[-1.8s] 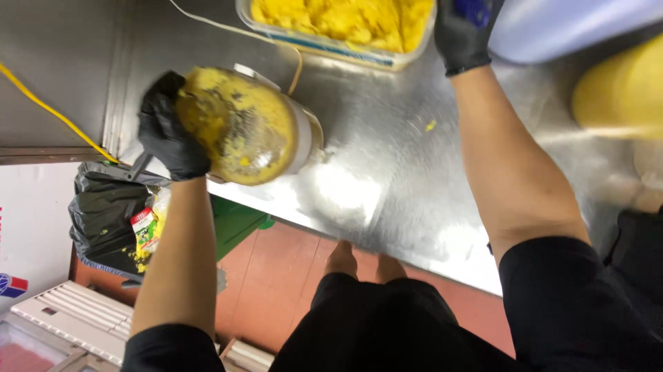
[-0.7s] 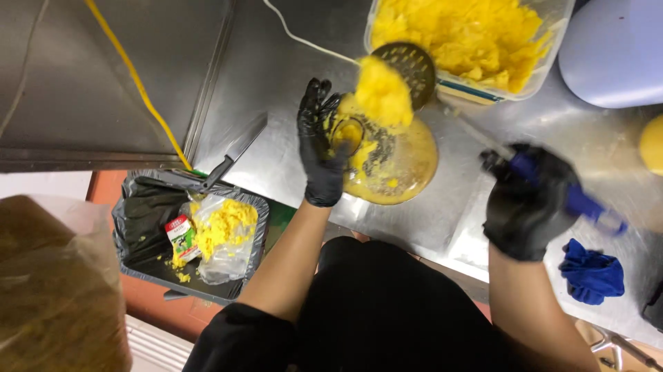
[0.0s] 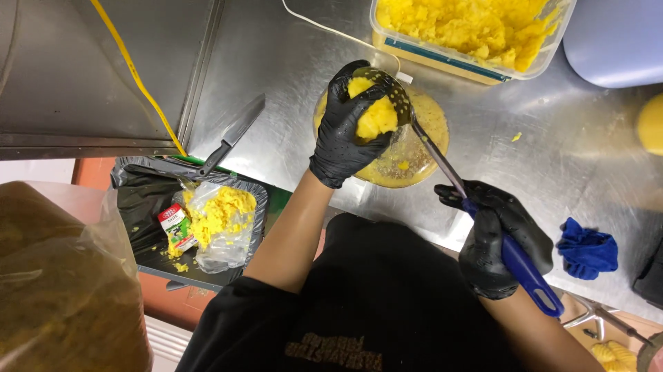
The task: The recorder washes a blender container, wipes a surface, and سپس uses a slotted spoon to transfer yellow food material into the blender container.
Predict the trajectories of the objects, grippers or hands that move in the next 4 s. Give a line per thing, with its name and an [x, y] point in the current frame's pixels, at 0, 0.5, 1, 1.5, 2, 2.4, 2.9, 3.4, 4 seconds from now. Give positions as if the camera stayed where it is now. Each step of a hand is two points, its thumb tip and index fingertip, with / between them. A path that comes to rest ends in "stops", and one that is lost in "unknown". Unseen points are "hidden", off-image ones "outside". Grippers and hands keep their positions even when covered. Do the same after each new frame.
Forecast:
slotted spoon with blue handle: [456, 184] [456, 182] [535, 171] [552, 185] [573, 194] [572, 193] [568, 183] [571, 177] [591, 139]
lump of yellow food pulp: [373, 110] [367, 113] [364, 116] [375, 116] [376, 116] [376, 119] hidden hidden [359, 109]
left hand: [394, 130]/[384, 87] [377, 130]/[372, 90] [380, 118]/[385, 93] [397, 120]/[393, 78] [374, 99]/[381, 78] [378, 107]/[389, 85] [416, 127]/[403, 63] [404, 114]/[394, 49] [363, 120]/[356, 59]
right hand: [492, 215]/[485, 196] [495, 218]/[488, 233] [577, 210]/[567, 205] [598, 222]/[598, 215] [614, 228]/[598, 223] [613, 232]/[595, 226] [615, 222]/[592, 206] [623, 205]/[598, 190] [658, 175]/[631, 163]

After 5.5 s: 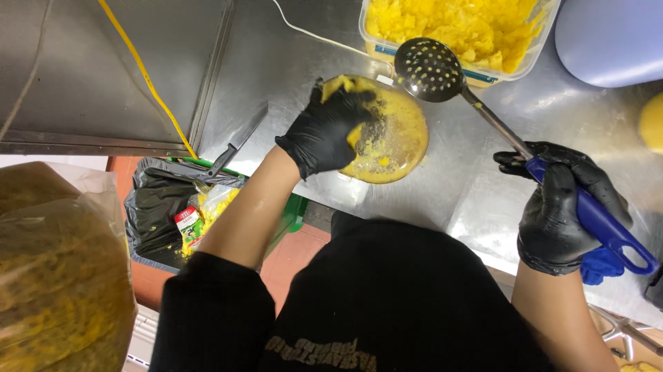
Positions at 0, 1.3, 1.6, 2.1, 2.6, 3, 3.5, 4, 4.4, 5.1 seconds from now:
slotted spoon with blue handle: [518, 147] [519, 4] [523, 31] [524, 24] [510, 23] [516, 40] [565, 54] [542, 78] stops
left hand: [353, 142]/[370, 117] [341, 135]/[343, 121] [351, 114]/[329, 70] [365, 119]/[346, 81] [336, 113]/[332, 103] [304, 108]/[318, 99] [372, 131]/[367, 93] [374, 132]/[362, 82] [380, 137]/[378, 85] [366, 128]/[367, 104]
right hand: [557, 166]/[554, 160] [531, 6]/[530, 5] [558, 17]/[553, 18] [555, 30]/[554, 21] [522, 28]/[516, 34] [531, 43]/[532, 41] [589, 69]/[585, 65] [458, 158]/[448, 156] [337, 181]/[328, 181] [337, 183]/[337, 185]

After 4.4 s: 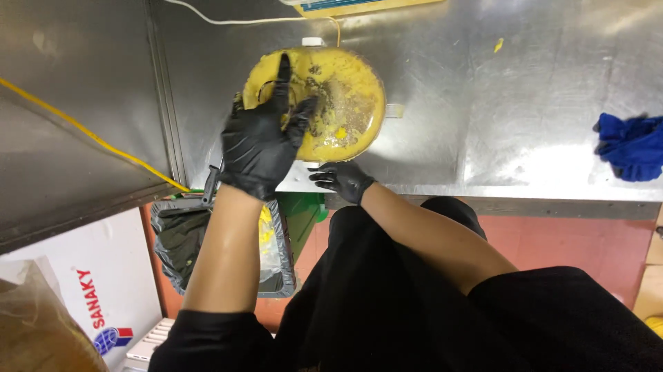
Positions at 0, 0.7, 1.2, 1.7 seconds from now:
left hand: [317, 111]/[287, 55] [294, 108]/[287, 81] [381, 124]/[371, 100] outside
right hand: [324, 166]/[315, 168] [324, 168]/[325, 170] [551, 213]/[544, 204] outside

